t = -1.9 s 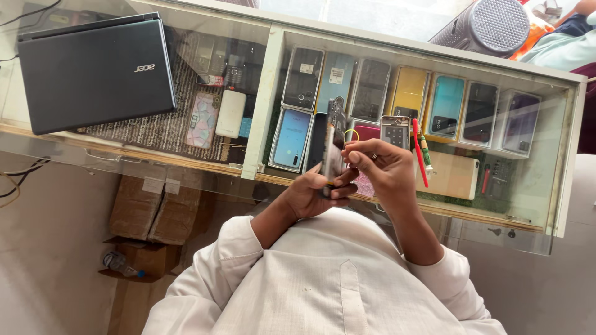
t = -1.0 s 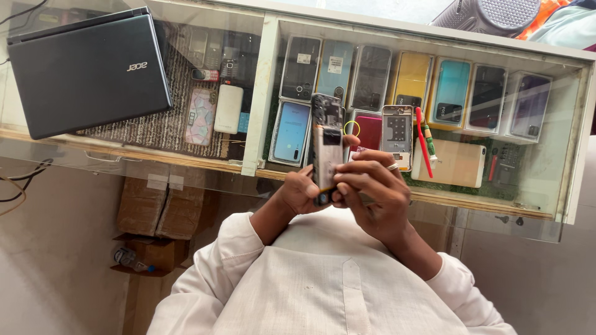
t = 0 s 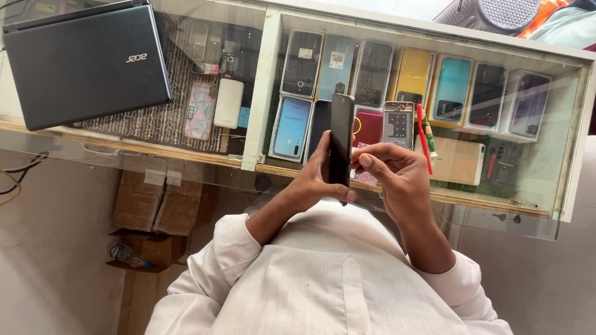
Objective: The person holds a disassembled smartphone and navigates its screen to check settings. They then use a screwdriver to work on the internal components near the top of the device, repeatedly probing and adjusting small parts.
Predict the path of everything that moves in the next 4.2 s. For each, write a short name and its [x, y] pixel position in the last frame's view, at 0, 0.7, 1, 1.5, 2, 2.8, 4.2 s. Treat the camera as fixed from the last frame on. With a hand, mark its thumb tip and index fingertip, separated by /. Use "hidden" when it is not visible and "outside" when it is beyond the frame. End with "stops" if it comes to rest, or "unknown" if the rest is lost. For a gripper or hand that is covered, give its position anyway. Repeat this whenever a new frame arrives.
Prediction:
disassembled smartphone: [341, 146] [341, 144] [341, 145] [342, 147] [340, 138] [341, 134] [342, 133]
left hand: [351, 197]/[350, 138] [354, 196]/[343, 139] [353, 197]/[340, 138] [355, 197]/[342, 140] [360, 187]/[332, 131] [352, 175]/[320, 129] [326, 153]/[330, 135]
right hand: [364, 157]/[357, 151] [364, 156]/[360, 153] [363, 157]/[359, 156] [365, 157]/[360, 157] [371, 148]/[361, 147] [365, 129]/[351, 127] [346, 143]/[341, 125]

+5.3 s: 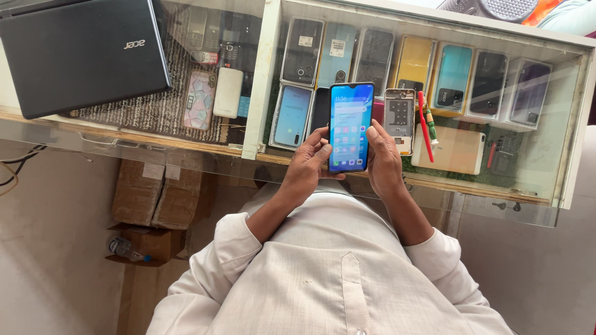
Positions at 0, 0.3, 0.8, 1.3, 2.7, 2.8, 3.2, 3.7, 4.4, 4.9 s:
disassembled smartphone: [350, 128] [351, 128] [355, 135] [356, 146] [353, 137] [353, 138] [353, 141] [357, 141] stops
left hand: [330, 145]/[336, 128] [331, 145]/[337, 129] [335, 151]/[344, 138] [335, 160]/[345, 149] [332, 153]/[342, 140] [331, 153]/[341, 140] [333, 156]/[343, 143] [336, 156]/[345, 144] stops
right hand: [372, 128]/[356, 122] [373, 129]/[360, 121] [369, 136]/[360, 121] [366, 139]/[359, 123] [367, 137]/[353, 130] [371, 138]/[354, 131] [364, 148]/[355, 135] [375, 125]/[364, 118] [377, 118]/[371, 112] [381, 114]/[373, 112]

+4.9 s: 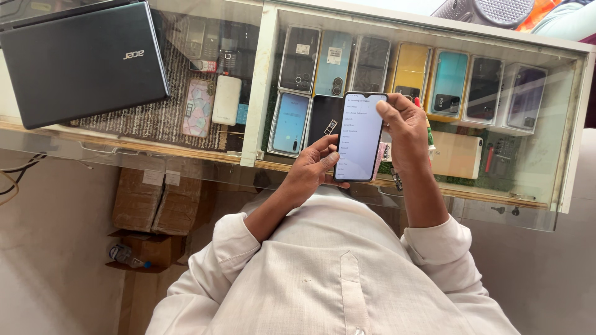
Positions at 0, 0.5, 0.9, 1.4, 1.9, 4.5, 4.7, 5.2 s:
disassembled smartphone: [360, 137] [356, 134] [348, 100] [304, 83] [299, 83] [65, 76] [204, 20] [329, 76]
left hand: [338, 153]/[348, 139] [335, 149]/[345, 134] [331, 125]/[336, 103] [324, 112]/[332, 80] [313, 109]/[333, 87] [121, 237]/[187, 81] [287, 127]/[278, 59] [371, 118]/[331, 85]
right hand: [383, 103]/[375, 102] [379, 133]/[364, 125] [355, 156]/[360, 112] [331, 149]/[352, 128] [325, 148]/[346, 135] [202, 279]/[179, 265] [312, 167]/[331, 129] [355, 150]/[358, 136]

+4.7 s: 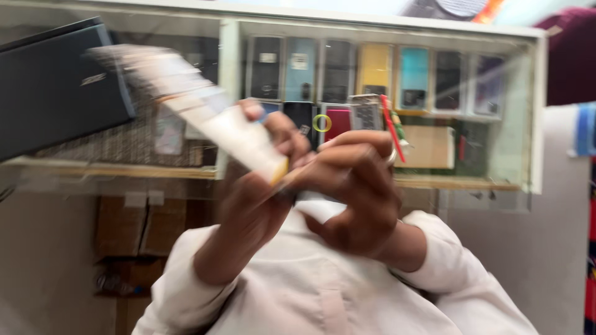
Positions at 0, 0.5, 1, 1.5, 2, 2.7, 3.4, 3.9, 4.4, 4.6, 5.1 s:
disassembled smartphone: [200, 114] [299, 111] [306, 108] [310, 114] [315, 129] [313, 137] [315, 139] [317, 137] [310, 151] [314, 154] [270, 163]
left hand: [268, 179]/[255, 123] [337, 141]/[302, 116] [329, 131]/[302, 115] [311, 126]/[303, 119] [342, 162]/[312, 130] [339, 169]/[316, 138] [339, 171]/[316, 138] [342, 172]/[317, 138] [290, 179]/[336, 159] [289, 182]/[342, 171] [288, 188]/[298, 155]
right hand: [291, 199]/[299, 173] [330, 167]/[331, 154] [322, 158]/[328, 119] [329, 146]/[331, 121] [345, 125]/[337, 126] [337, 133]/[333, 135] [338, 135]/[333, 137] [340, 135]/[335, 137] [341, 135]/[346, 122] [336, 141]/[327, 132] [314, 156]/[312, 144]

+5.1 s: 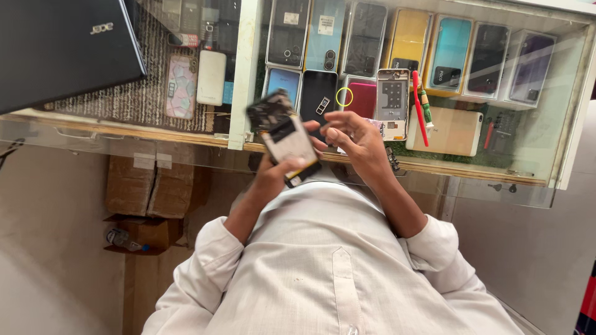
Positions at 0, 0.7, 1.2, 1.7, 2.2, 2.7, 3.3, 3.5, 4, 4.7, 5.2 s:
disassembled smartphone: [284, 138] [246, 137] [253, 132] [280, 117] [320, 135] [292, 181] [289, 159] [315, 167] [315, 163] [339, 177] [340, 176]
black phone back cover: [319, 99] [290, 91] [262, 85] stops
pink bubble wrap pouch: [376, 128] [376, 128] [356, 130] [340, 102] stops
left hand: [302, 164]/[312, 130] [274, 157]/[272, 117] [280, 154]/[280, 112] [308, 140]/[308, 95] [323, 185]/[320, 117] [315, 120]/[344, 146] [277, 102]/[311, 101] [296, 110]/[331, 109] [311, 120]/[340, 107] [341, 133]/[363, 96] [345, 137]/[364, 90]
right hand: [330, 133]/[327, 119] [307, 125]/[311, 103] [345, 158]/[356, 137] [342, 134]/[332, 129] [375, 139]/[356, 133] [322, 135]/[314, 145] [397, 114]/[399, 112] [398, 106]/[403, 106] [396, 97]/[401, 100] [376, 118]/[372, 119] [362, 127]/[365, 126]

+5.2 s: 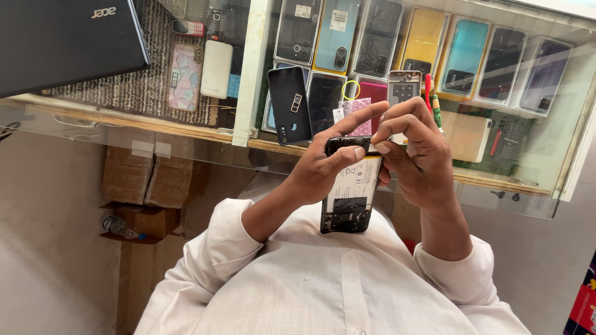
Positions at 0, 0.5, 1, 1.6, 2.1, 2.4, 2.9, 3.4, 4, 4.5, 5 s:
disassembled smartphone: [351, 185] [353, 185] [353, 185] [352, 188] [351, 184] [333, 170] [329, 153] [324, 130] [322, 122] stops
green-handled screwdriver: [436, 108] [436, 108] [436, 108] [436, 108] [436, 108] [436, 108] [469, 112] [380, 144] [373, 138] [388, 139] [383, 136]
left hand: [362, 151]/[382, 106] [369, 152]/[383, 102] [369, 150]/[381, 101] [370, 153]/[380, 103] [369, 143]/[387, 111] [341, 127]/[363, 107] [342, 117]/[358, 99] [339, 112]/[346, 85] [335, 114]/[342, 84] [339, 120]/[345, 91] [336, 116]/[342, 89]
right hand: [377, 142]/[379, 141] [378, 141]/[381, 136] [374, 141]/[380, 137] [375, 149]/[380, 138] [387, 131]/[383, 132] [454, 92]/[458, 89] [461, 92]/[469, 91] [382, 149]/[394, 141] [381, 143]/[387, 136] [383, 133]/[393, 133] [376, 129]/[385, 131]

